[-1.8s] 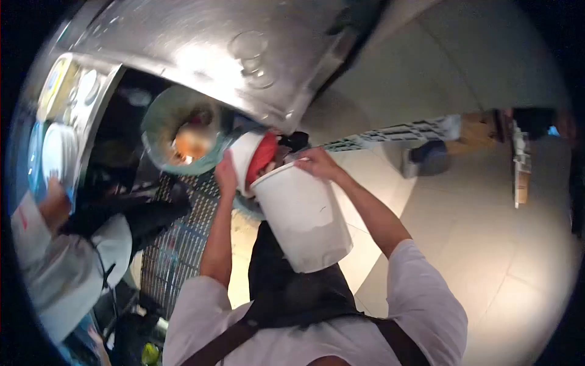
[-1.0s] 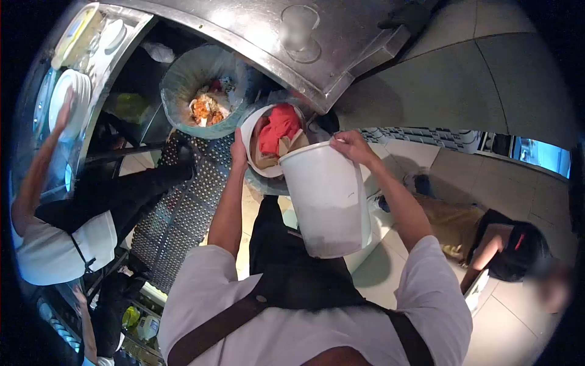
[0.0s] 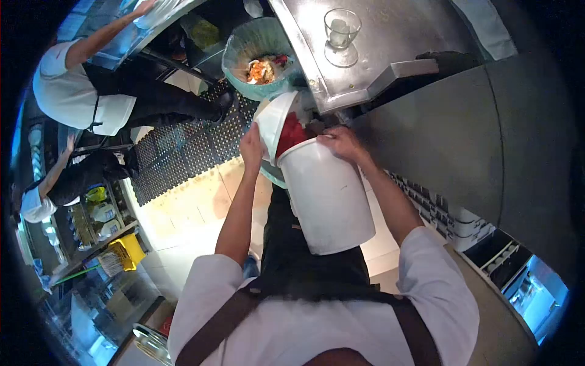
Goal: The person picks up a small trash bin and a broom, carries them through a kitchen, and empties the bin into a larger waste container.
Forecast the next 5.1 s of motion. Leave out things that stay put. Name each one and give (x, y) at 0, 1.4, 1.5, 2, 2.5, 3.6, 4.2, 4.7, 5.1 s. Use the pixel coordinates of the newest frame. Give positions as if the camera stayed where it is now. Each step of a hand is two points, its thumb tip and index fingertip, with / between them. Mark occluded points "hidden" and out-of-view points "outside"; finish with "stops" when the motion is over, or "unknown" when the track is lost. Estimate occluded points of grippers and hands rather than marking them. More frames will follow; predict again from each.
small white trash bin: (326, 196) (331, 204) (331, 203) (323, 195) (283, 164) (305, 158) (310, 148) (293, 143) (308, 141)
white ring-shaped bin lid: (276, 124) (272, 130) (270, 127) (235, 132) (219, 169) (240, 132) (243, 182) (295, 260) (309, 199)
left hand: (256, 124)/(262, 134) (234, 131)/(252, 143) (240, 132)/(250, 145) (206, 153)/(217, 148) (203, 191)/(211, 186) (247, 129)/(238, 136) (230, 195)/(237, 196) (271, 262)/(272, 255) (299, 178)/(286, 167)
right hand: (317, 140)/(324, 139) (322, 152)/(332, 152) (323, 150)/(332, 152) (315, 135)/(322, 141) (334, 120)/(329, 116) (343, 135)/(330, 133) (330, 123)/(335, 119) (297, 116)/(301, 110) (317, 113)/(317, 111)

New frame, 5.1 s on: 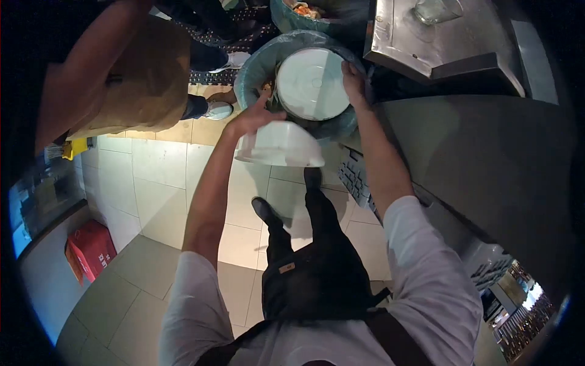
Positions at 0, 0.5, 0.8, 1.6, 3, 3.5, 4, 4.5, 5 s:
small white trash bin: (313, 84) (306, 88) (304, 82) (295, 123) (277, 178) (306, 146) (270, 96) (273, 85) (268, 106)
white ring-shaped bin lid: (279, 145) (292, 143) (294, 133) (270, 184) (243, 220) (237, 272) (237, 284) (234, 275) (134, 267)
left hand: (282, 112)/(272, 95) (280, 93)/(277, 92) (281, 90)/(283, 94) (251, 141)/(253, 128) (229, 212)/(224, 195) (220, 263)/(221, 261) (224, 282)/(225, 282) (223, 276)/(229, 277) (127, 315)/(121, 293)
right hand: (342, 60)/(341, 62) (336, 75)/(335, 77) (331, 70)/(330, 71) (351, 108)/(344, 93) (320, 189)/(317, 157) (383, 184)/(410, 141) (306, 83)/(310, 65) (311, 71)/(313, 60) (350, 116)/(356, 75)

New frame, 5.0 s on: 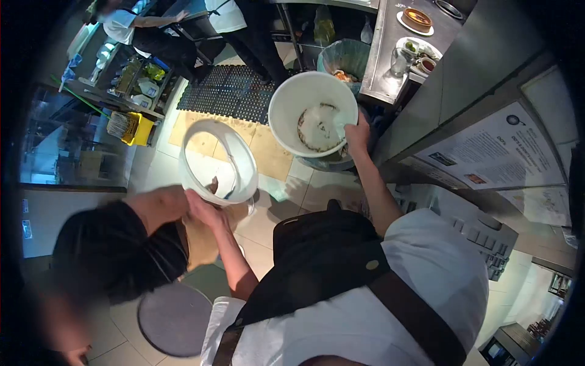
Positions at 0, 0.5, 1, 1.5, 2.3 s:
small white trash bin: (313, 114) (283, 125) (306, 113) (296, 115) (151, 149)
white ring-shaped bin lid: (218, 163) (271, 118) (306, 111) (294, 113) (149, 150)
left hand: (188, 190)/(193, 179) (277, 156)/(275, 141) (295, 150)/(303, 140) (259, 104)/(267, 105) (133, 165)/(142, 163)
right hand: (349, 123)/(353, 105) (316, 124)/(319, 115) (331, 123)/(335, 126) (321, 116)/(333, 115) (155, 133)/(162, 127)

